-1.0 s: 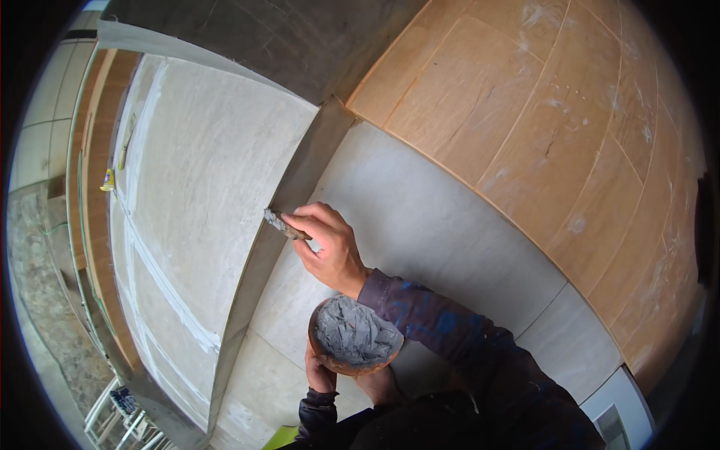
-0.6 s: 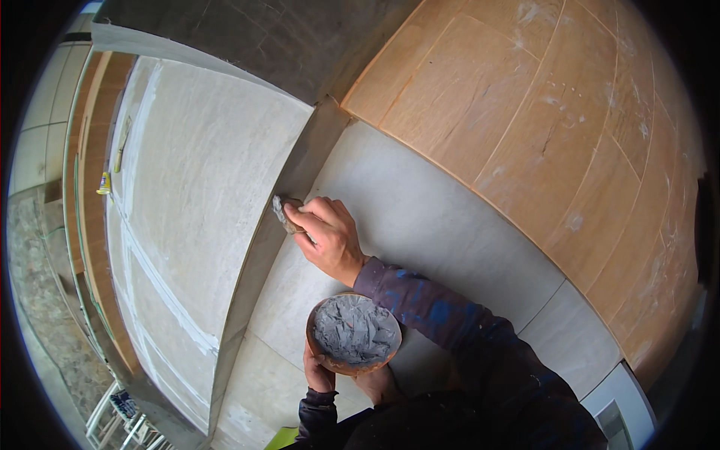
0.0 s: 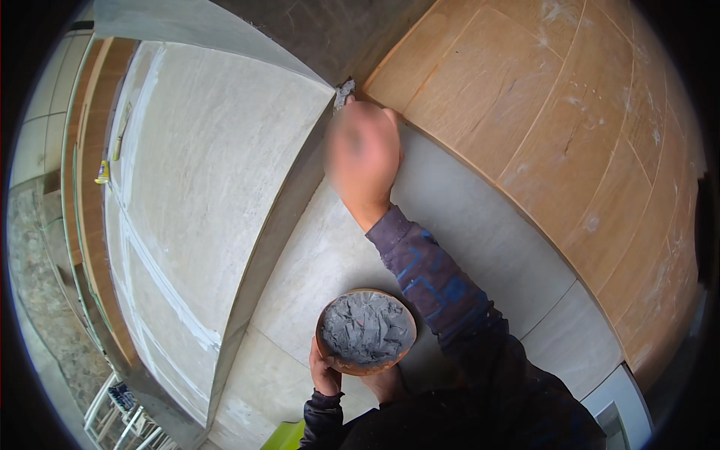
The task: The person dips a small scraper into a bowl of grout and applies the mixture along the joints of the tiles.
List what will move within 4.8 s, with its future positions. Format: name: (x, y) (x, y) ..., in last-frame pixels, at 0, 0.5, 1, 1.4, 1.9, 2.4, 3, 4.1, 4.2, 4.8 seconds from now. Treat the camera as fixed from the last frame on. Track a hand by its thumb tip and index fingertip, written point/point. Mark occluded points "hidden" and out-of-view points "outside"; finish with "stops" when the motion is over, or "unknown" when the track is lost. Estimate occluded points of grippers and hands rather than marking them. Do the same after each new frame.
orange bowl of gray grout: (366, 332) (365, 330) (367, 330) (367, 330) (359, 332) (365, 328) (354, 323) (350, 329) stops
small grout-covered scraper: (344, 96) (347, 164) (336, 139) (325, 154) (285, 212) (333, 149) (337, 195) (302, 238) (338, 183) (332, 176)
left hand: (331, 359)/(328, 324) (331, 356)/(328, 322) (332, 359)/(330, 325) (331, 361)/(329, 328) (329, 357)/(328, 324) (332, 360)/(330, 329) (323, 357)/(320, 325) (320, 363)/(316, 332) stops
right hand: (341, 132)/(346, 101) (351, 173)/(349, 154) (341, 143)/(334, 127) (324, 169)/(325, 145) (293, 227)/(286, 207) (333, 166)/(333, 138) (340, 213)/(341, 187) (314, 247)/(300, 226) (341, 204)/(340, 178) (333, 192)/(336, 167)

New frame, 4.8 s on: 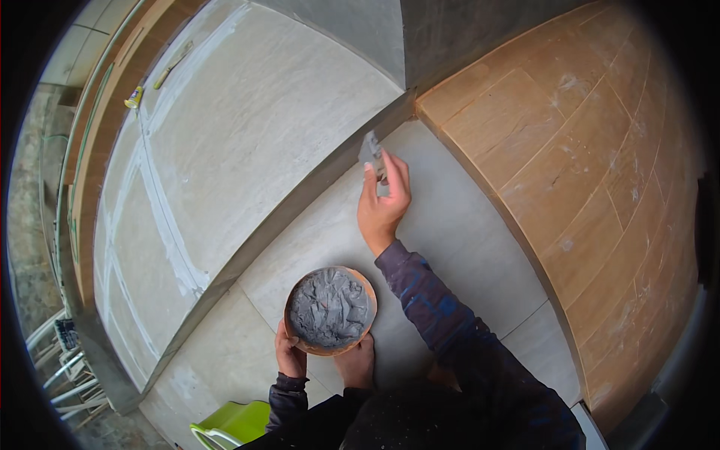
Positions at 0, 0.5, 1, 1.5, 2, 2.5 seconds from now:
orange bowl of gray grout: (331, 310) (325, 309) (332, 295) (333, 298) (298, 323) (292, 324)
small grout-covered scraper: (372, 154) (348, 169) (352, 273) (361, 281) (380, 152) (354, 164)
left hand: (293, 338)/(294, 309) (293, 338)/(293, 306) (297, 318)/(292, 294) (288, 319)/(295, 299) (263, 346)/(270, 326) (256, 345)/(264, 324)
right hand: (369, 168)/(378, 148) (358, 180)/(359, 160) (363, 285)/(351, 272) (361, 301)/(357, 295) (374, 158)/(384, 144) (349, 173)/(357, 155)

